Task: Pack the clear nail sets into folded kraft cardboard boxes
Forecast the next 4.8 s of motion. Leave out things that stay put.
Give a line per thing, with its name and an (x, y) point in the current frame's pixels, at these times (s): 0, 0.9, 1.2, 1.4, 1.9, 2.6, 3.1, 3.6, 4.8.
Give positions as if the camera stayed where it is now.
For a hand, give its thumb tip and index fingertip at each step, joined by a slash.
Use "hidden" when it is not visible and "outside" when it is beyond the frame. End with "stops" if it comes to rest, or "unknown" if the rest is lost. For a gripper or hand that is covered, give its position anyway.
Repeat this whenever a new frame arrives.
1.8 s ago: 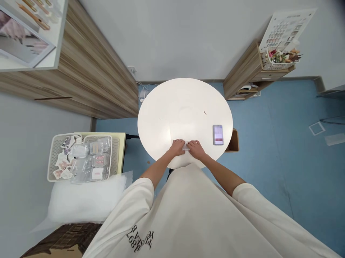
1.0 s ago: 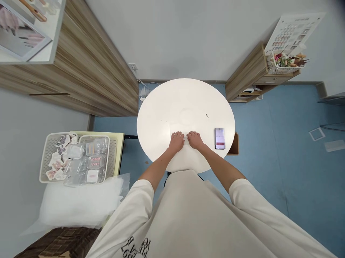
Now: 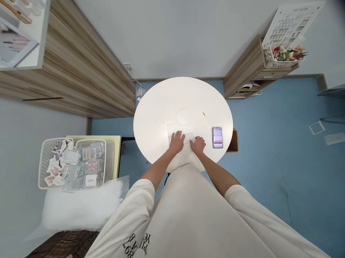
clear nail set in bubble wrap: (184, 138) (182, 139) (179, 140) (177, 140) (176, 140) (181, 137) (182, 137) (181, 135) (178, 138)
left hand: (181, 142)/(184, 135) (178, 145)/(184, 139) (174, 145)/(179, 137) (169, 144)/(168, 138) (172, 142)/(170, 141) (180, 141)/(179, 138) (178, 143)/(180, 138) (178, 145)/(183, 137) (177, 154)/(181, 145)
right hand: (192, 141)/(195, 139) (187, 141)/(188, 137) (184, 140)/(182, 138) (182, 141)/(182, 137) (181, 142)/(181, 137) (184, 142)/(181, 137) (186, 143)/(181, 139) (188, 148)/(182, 140) (182, 136)/(180, 135)

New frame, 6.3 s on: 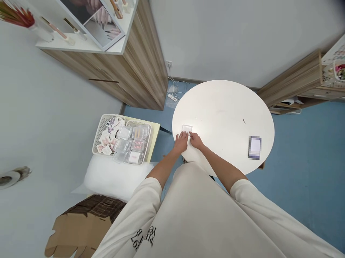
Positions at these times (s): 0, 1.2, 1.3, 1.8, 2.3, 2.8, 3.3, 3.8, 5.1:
kraft cardboard box: (78, 234) (78, 234) (78, 234) (78, 234) (91, 221) (95, 214) (95, 211) (85, 223) (200, 159)
left hand: (185, 143)/(189, 133) (192, 167)/(194, 156) (194, 174)/(194, 163) (171, 208)/(168, 197) (111, 256)/(106, 248) outside/(99, 252) outside/(101, 249) outside (208, 201)/(204, 186)
right hand: (192, 139)/(189, 132) (205, 162)/(202, 157) (206, 168)/(202, 163) (181, 193)/(176, 187) (126, 235)/(120, 230) (106, 248)/(102, 243) (104, 242)/(104, 239) (92, 254)/(80, 256) (218, 185)/(209, 173)

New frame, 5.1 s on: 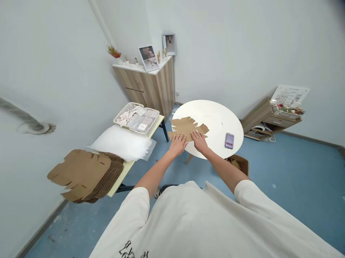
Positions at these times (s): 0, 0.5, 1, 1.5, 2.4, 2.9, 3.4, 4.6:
kraft cardboard box: (187, 130) (204, 131) (203, 128) stops
left hand: (187, 142)/(186, 136) (202, 140)/(202, 136) (199, 135)/(199, 133) (194, 138)/(197, 135) (200, 136)/(201, 136) (200, 136)/(203, 132) (200, 136)/(203, 132) (192, 133)/(192, 127)
right hand: (196, 140)/(191, 133) (210, 142)/(207, 136) (206, 139)/(204, 135) (204, 141)/(203, 138) (206, 137)/(205, 136) (213, 128)/(211, 127) (214, 130)/(212, 130) (204, 137)/(207, 129)

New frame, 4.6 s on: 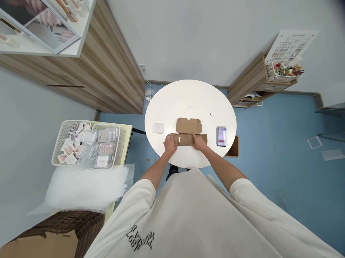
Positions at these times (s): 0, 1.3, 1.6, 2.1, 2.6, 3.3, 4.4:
left hand: (177, 143)/(174, 134) (183, 146)/(183, 143) (184, 145)/(184, 142) (185, 145)/(183, 142) (184, 149)/(187, 135) (181, 145)/(186, 135) (182, 146)/(187, 134)
right hand: (193, 145)/(194, 132) (193, 146)/(194, 132) (193, 146)/(194, 132) (192, 146)/(194, 132) (192, 146)/(194, 132) (205, 148)/(207, 139) (196, 142)/(199, 138)

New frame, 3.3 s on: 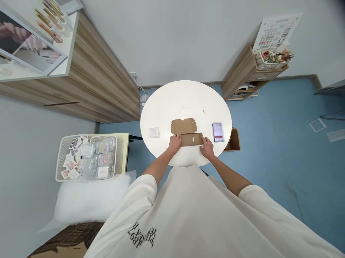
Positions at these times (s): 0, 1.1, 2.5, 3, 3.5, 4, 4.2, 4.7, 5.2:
clear nail set in bubble wrap: (154, 133) (154, 133) (154, 133) (154, 133) (154, 132) (155, 132) (156, 132) (181, 135) (188, 141)
left hand: (178, 146)/(182, 135) (179, 147)/(182, 135) (179, 147)/(182, 135) (179, 147)/(182, 135) (158, 134)/(154, 132) (155, 135)/(150, 136) (155, 134)/(151, 134) (178, 138)/(179, 134) (185, 141)/(188, 136)
right hand: (202, 146)/(203, 137) (192, 141)/(195, 137) (193, 140)/(195, 142) (190, 146)/(189, 133) stops

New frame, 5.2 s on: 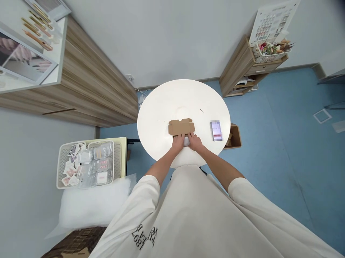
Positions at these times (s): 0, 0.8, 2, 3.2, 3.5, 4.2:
kraft cardboard box: (182, 132) (182, 132) (181, 134) (182, 141) (183, 140) (183, 135)
left hand: (183, 142)/(185, 136) (171, 135)/(169, 131) (164, 125)/(173, 127) (174, 149)/(177, 143) (177, 150)/(176, 140) (173, 136)/(173, 132)
right hand: (189, 146)/(187, 135) (190, 138)/(192, 131) (199, 123)/(192, 124) (191, 149)/(190, 141) (190, 148)/(191, 139) (193, 135)/(193, 130)

